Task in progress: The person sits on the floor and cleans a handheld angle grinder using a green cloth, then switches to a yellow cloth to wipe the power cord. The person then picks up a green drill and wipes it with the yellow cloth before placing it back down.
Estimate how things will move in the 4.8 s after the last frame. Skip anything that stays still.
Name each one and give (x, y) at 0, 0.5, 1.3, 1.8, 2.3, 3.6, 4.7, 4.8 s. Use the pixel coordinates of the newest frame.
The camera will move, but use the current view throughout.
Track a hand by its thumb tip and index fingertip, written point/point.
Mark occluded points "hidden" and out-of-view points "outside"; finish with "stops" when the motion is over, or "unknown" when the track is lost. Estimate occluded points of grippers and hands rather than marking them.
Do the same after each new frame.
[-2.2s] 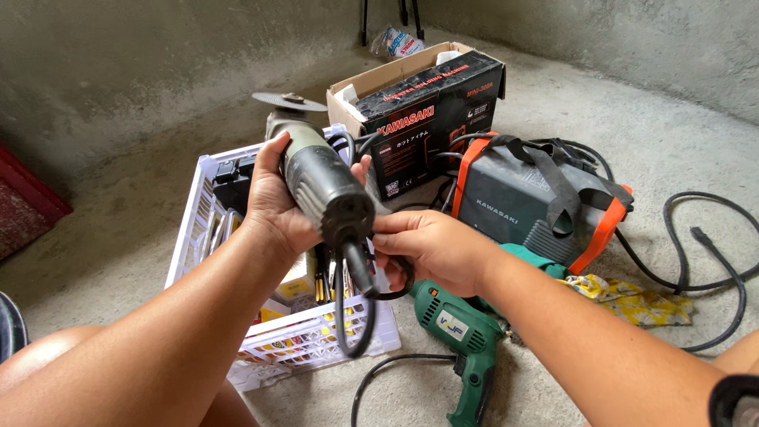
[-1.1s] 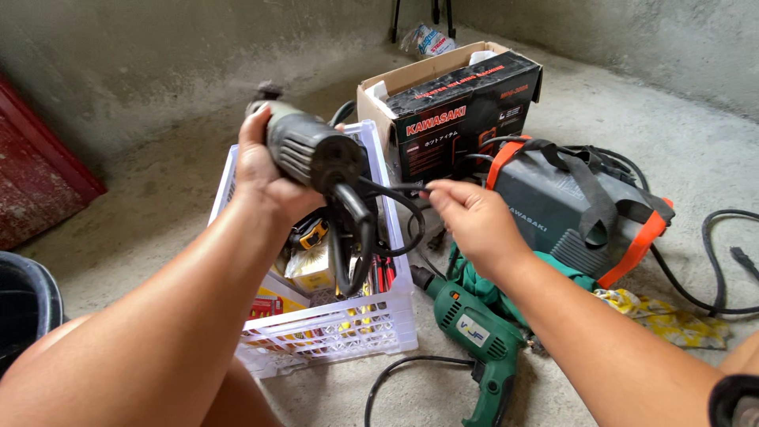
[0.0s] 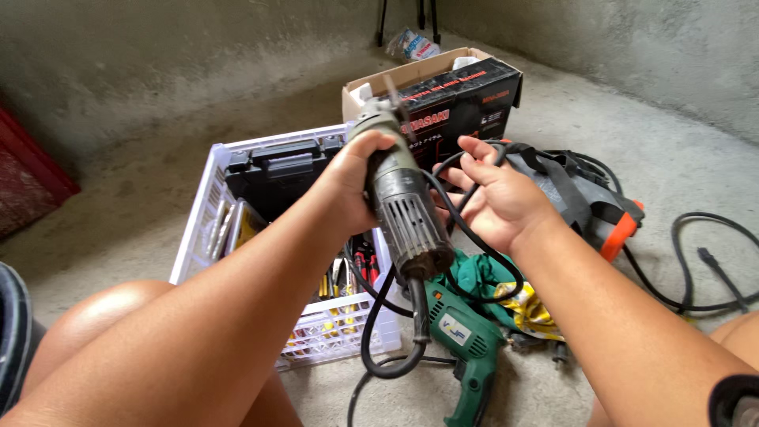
grey angle grinder: (397, 190) (364, 172) (343, 248) (356, 256) (346, 251) (348, 274) stops
black angle grinder power cord: (445, 243) (423, 328) (397, 337) (449, 332) (433, 310) (456, 192) (470, 142) (475, 118)
left hand: (389, 138)/(401, 156) (353, 126)/(356, 143) (342, 220)/(352, 230) (355, 243)/(372, 248) (367, 213)/(365, 230) (479, 130)/(449, 153) (330, 60)/(335, 91) (315, 60)/(325, 87)
right hand: (467, 156)/(462, 145) (461, 186)/(437, 209) (394, 273)/(385, 235) (408, 231)/(402, 207) (399, 213)/(393, 185) (501, 168)/(510, 147) (442, 316)/(445, 306) (482, 261)/(479, 255)

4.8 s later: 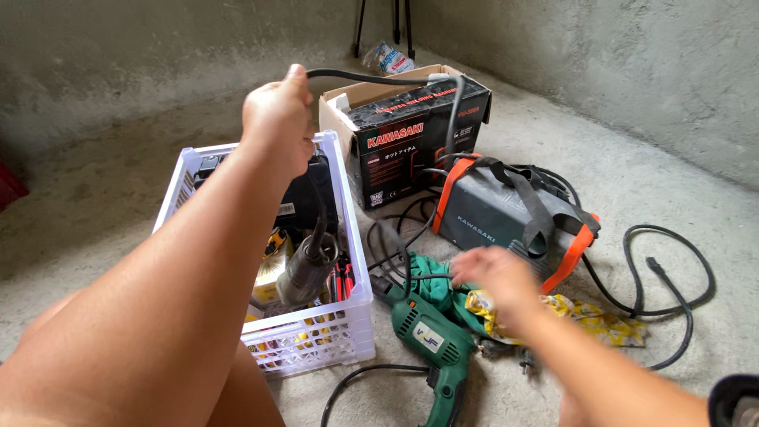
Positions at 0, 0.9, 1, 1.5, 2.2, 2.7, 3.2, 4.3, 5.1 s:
black angle grinder power cord: (451, 130) (406, 228) (413, 230) (433, 210) (391, 171) (389, 155) (389, 159) (383, 156) (392, 170)
left hand: (297, 68)/(306, 95) (352, 93)/(367, 124) (368, 95)/(378, 126) (425, 111)/(427, 151) (354, 91)/(348, 121) (305, 75)/(316, 103) (381, 85)/(381, 113) (343, 82)/(345, 120) (390, 94)/(395, 124)
right hand: (458, 268)/(455, 263) (481, 329)/(477, 315) (441, 331)/(442, 316) (446, 131)/(459, 139) (454, 388)/(456, 389) (532, 233)/(537, 236) (419, 230)/(404, 214) (514, 231)/(511, 240) (439, 305)/(444, 280)

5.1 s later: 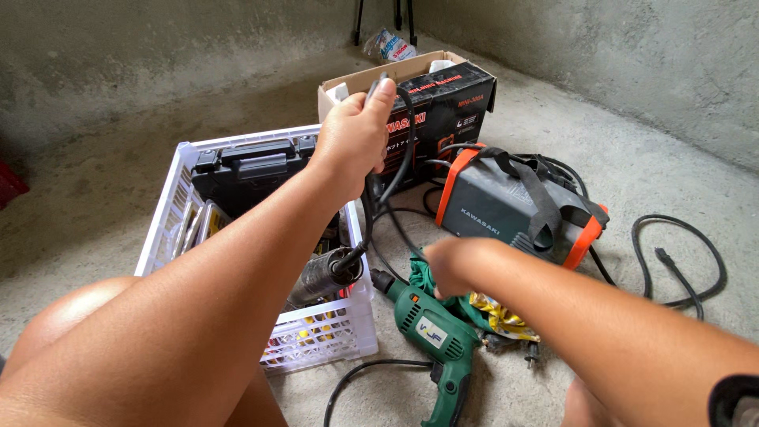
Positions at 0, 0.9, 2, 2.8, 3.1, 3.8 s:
black angle grinder power cord: (391, 160) (409, 198) (403, 172) (402, 167) (398, 196) (425, 195)
left hand: (388, 81)/(394, 113) (419, 105)/(409, 159) (381, 104)/(357, 122) (396, 89)/(392, 136) (403, 96)/(416, 142) (429, 154)/(419, 157)
right hand: (439, 297)/(444, 272) (451, 144)/(428, 151) (499, 194)/(497, 189) (415, 265)/(401, 260) (397, 179)/(391, 170) (452, 163)/(473, 107)

